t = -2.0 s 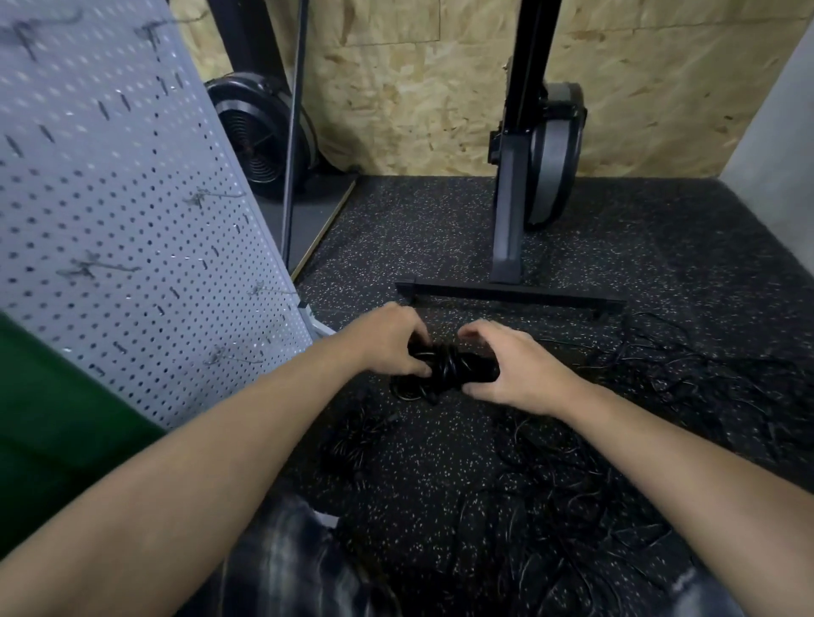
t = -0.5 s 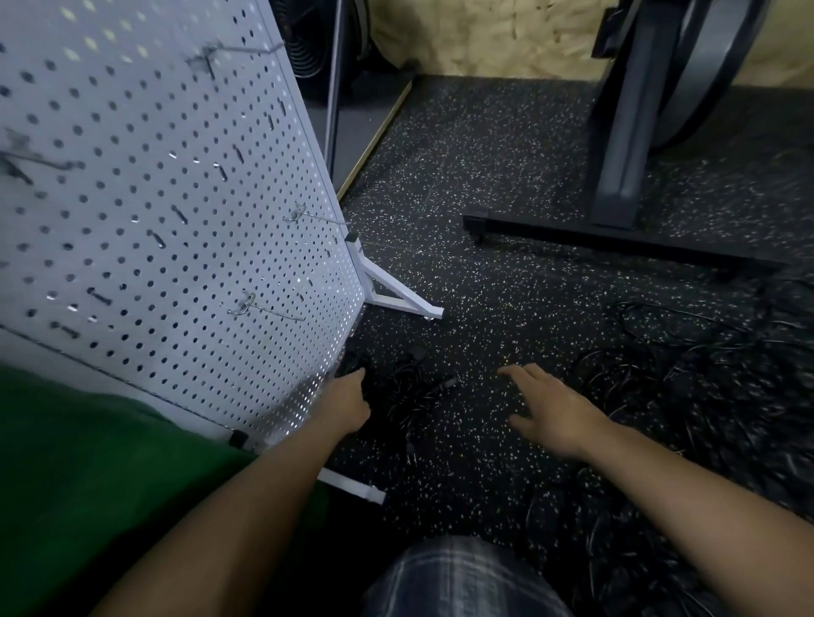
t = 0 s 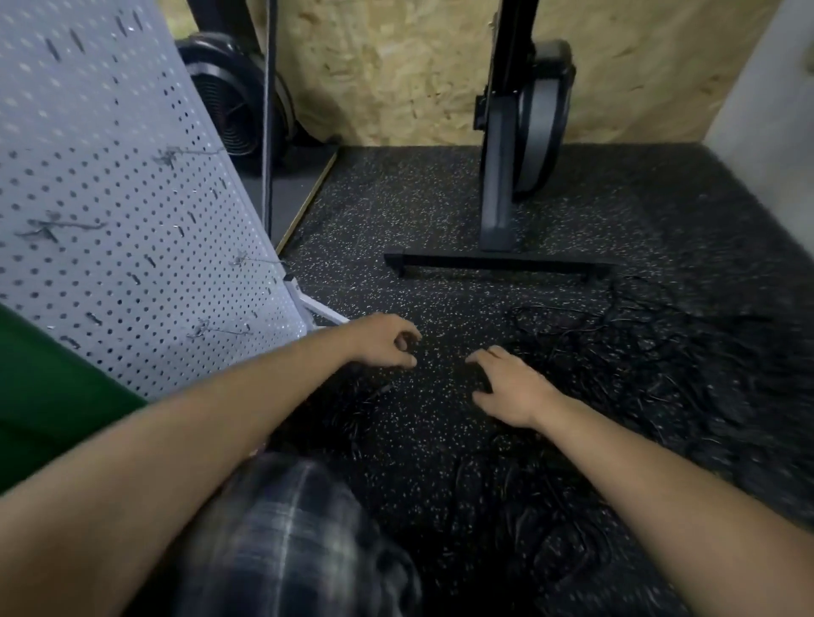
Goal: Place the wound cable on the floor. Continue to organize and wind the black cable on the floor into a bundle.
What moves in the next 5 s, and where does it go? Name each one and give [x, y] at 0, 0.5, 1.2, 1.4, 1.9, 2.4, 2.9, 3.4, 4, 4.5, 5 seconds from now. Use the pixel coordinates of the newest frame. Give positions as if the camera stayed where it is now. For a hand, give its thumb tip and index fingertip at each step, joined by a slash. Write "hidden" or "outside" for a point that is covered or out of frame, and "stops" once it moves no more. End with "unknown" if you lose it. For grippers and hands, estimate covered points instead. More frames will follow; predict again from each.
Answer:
long black power cable: [560, 471] [560, 471] [544, 519] [540, 518] [543, 519] [542, 529] [537, 520] [559, 469] [579, 330] [581, 198] [579, 151]
left hand: [415, 365]/[419, 338] [493, 463]/[491, 455] [510, 559]/[505, 541] [508, 559]/[500, 539] [525, 534]/[522, 527] [516, 551]/[513, 538] [505, 527]/[524, 510] [546, 461]/[566, 463] [563, 360]/[550, 280] [597, 267]/[606, 278] [539, 203]/[543, 224]
right hand: [472, 393]/[465, 356] [534, 466]/[531, 444] [552, 582]/[550, 575] [546, 574]/[546, 579] [575, 534]/[564, 529] [556, 544]/[546, 542] [565, 509]/[547, 517] [570, 474]/[562, 497] [626, 271]/[599, 320] [723, 109]/[642, 147] [653, 175]/[609, 205]

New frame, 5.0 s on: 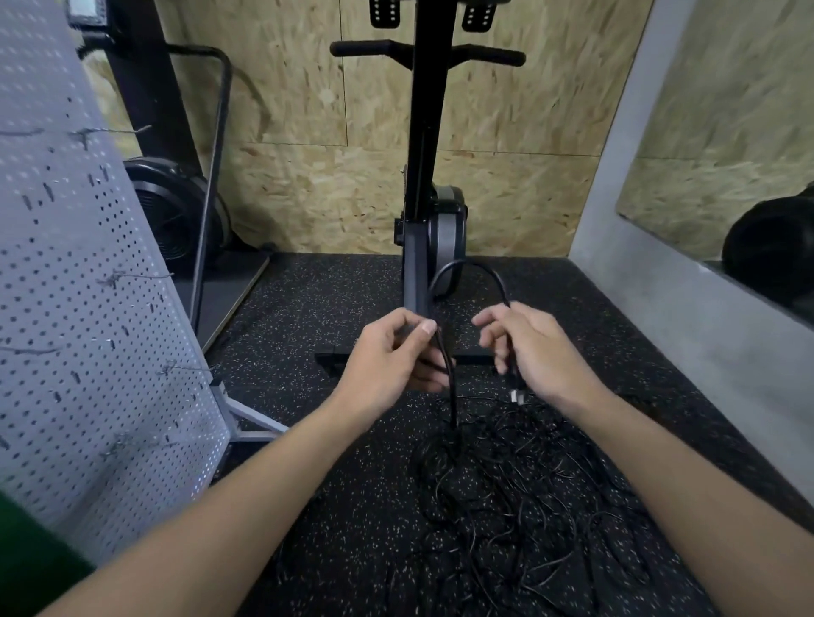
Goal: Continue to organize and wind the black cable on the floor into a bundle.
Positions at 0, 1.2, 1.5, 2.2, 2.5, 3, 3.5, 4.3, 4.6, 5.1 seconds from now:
long black power cable: [455, 286] [540, 319] [547, 341] [496, 381] [482, 371] [488, 341] [490, 353] [481, 373] [479, 380] [496, 355]
left hand: [428, 325]/[433, 339] [463, 436]/[467, 432] [456, 402]/[448, 412] [492, 362]/[484, 362] [468, 350]/[462, 346] [437, 360]/[446, 356] [468, 366]/[483, 372] [467, 379]/[449, 371] [460, 365]/[456, 377] [460, 409]/[488, 398]
right hand: [498, 307]/[476, 325] [539, 299]/[528, 311] [552, 329]/[535, 344] [481, 409]/[501, 403] [484, 393]/[498, 412] [505, 360]/[512, 383] [487, 367]/[477, 378] [475, 387]/[461, 400] [469, 391]/[460, 414] [485, 352]/[469, 367]

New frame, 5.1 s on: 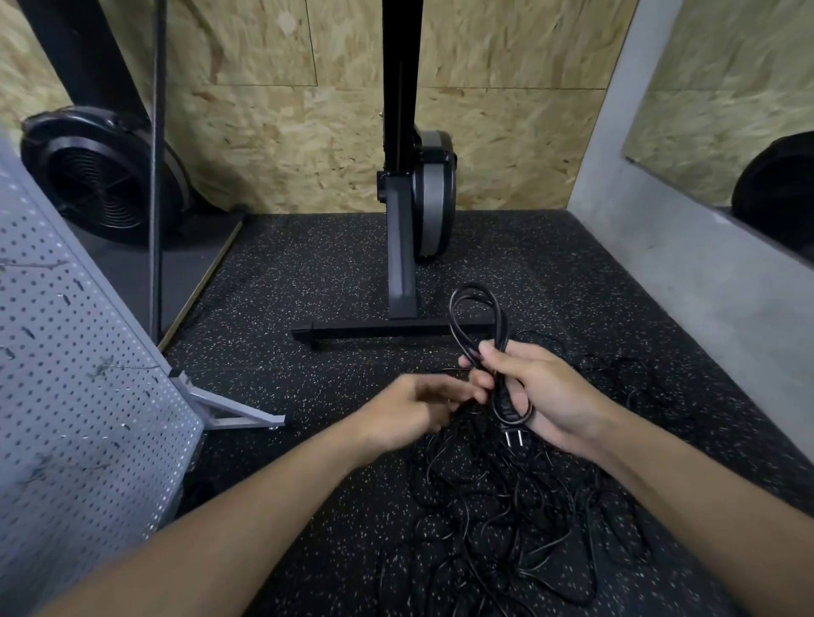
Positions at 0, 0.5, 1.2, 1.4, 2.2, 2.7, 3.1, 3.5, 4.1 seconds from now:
long black power cable: [490, 350] [543, 331] [479, 398] [478, 404] [456, 409] [475, 378] [467, 359] [472, 351] [538, 324]
left hand: [446, 412]/[480, 399] [477, 411]/[462, 422] [494, 401]/[479, 347] [489, 396]/[465, 382] [412, 343]/[425, 369] [421, 369]/[424, 377] [423, 338]/[432, 346] [412, 318]/[425, 345] [471, 438]/[464, 450]
right hand: [475, 347]/[456, 365] [534, 339]/[524, 330] [471, 437]/[466, 422] [463, 423]/[461, 423] [463, 433]/[479, 443] [475, 399]/[464, 394] [463, 375]/[448, 372] [458, 376]/[465, 398] [514, 318]/[511, 346]

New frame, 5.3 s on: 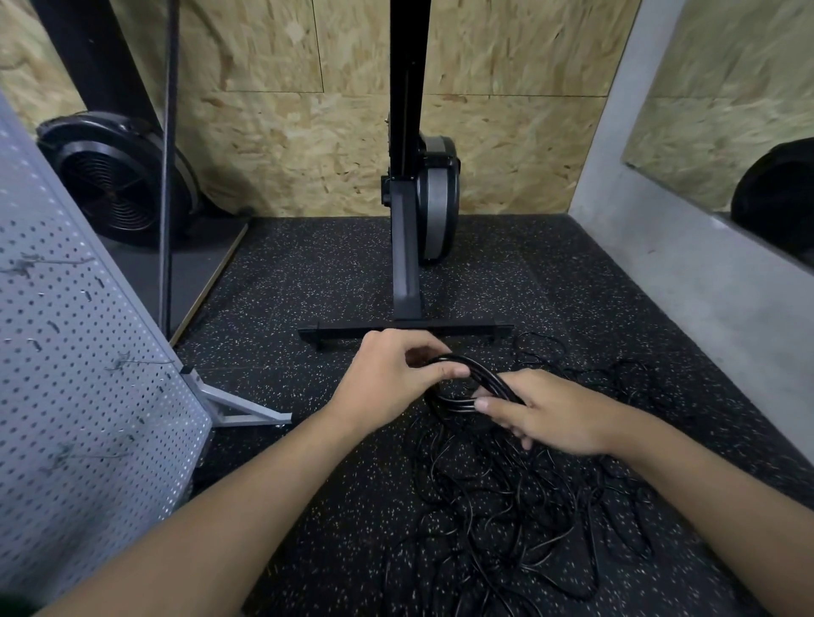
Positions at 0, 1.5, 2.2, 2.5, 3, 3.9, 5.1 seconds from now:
long black power cable: [474, 385] [497, 346] [560, 308] [544, 323] [467, 382] [481, 354] [547, 304]
left hand: [467, 370]/[454, 358] [452, 334]/[453, 338] [461, 439]/[455, 450] [465, 377]/[459, 382] [456, 351]/[440, 347] [446, 352]/[463, 350] [464, 406]/[443, 412]
right hand: [475, 401]/[493, 420] [486, 373]/[477, 381] [538, 315]/[523, 324] [540, 336]/[542, 351] [463, 410]/[467, 423] [476, 372]/[464, 371] [526, 308]/[524, 334]

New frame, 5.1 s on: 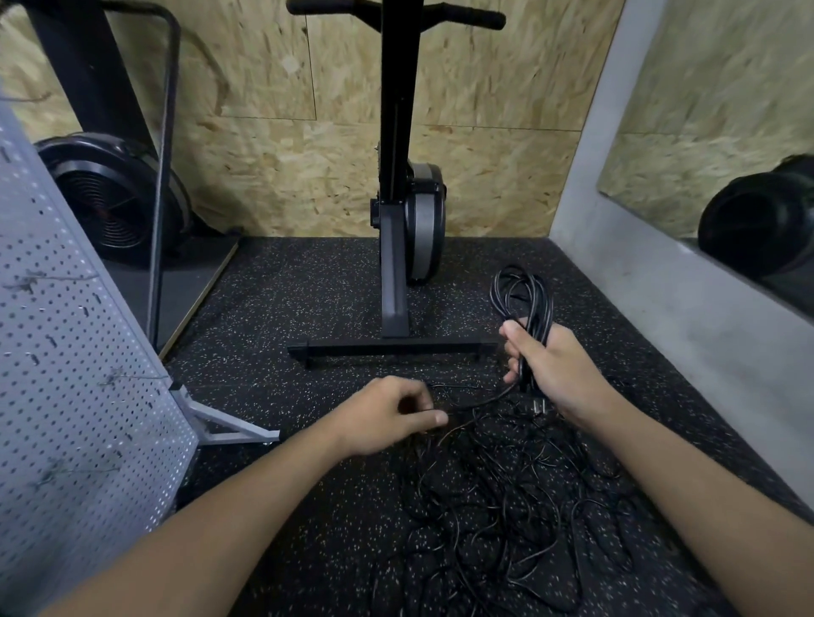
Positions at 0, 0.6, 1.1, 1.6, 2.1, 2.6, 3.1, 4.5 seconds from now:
long black power cable: [524, 321] [446, 385] [458, 375] [462, 365] [447, 375] [472, 352] [492, 340] [456, 375]
left hand: [449, 415]/[430, 422] [458, 377]/[425, 355] [430, 358]/[416, 356] [407, 354]/[412, 360] [406, 347]/[416, 365] [432, 385]/[437, 406] [473, 452]/[464, 456] [406, 366]/[412, 367]
right hand: [505, 324]/[504, 348] [431, 409]/[412, 376] [453, 395]/[470, 412] [453, 376]/[458, 398] [434, 393]/[432, 405] [451, 361]/[452, 387] [473, 335]/[453, 341] [462, 395]/[445, 384]

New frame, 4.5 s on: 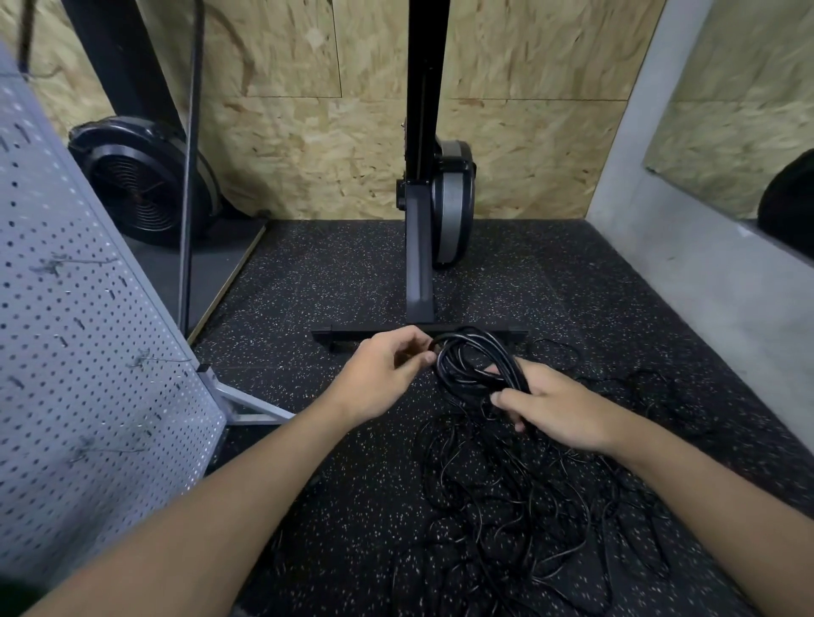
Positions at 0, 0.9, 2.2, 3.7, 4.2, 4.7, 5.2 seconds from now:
long black power cable: [483, 369] [487, 353] [488, 395] [496, 346] [514, 352] [556, 338] [519, 360]
left hand: [429, 357]/[435, 358] [427, 333]/[436, 333] [475, 379]/[463, 365] [446, 320]/[472, 339] [456, 352]/[479, 350] [482, 436]/[475, 446] [487, 401]/[483, 394]
right hand: [489, 391]/[471, 378] [469, 374]/[466, 383] [481, 360]/[466, 374] [488, 366]/[474, 351] [493, 367]/[487, 383] [534, 348]/[530, 356] [514, 380]/[519, 361]

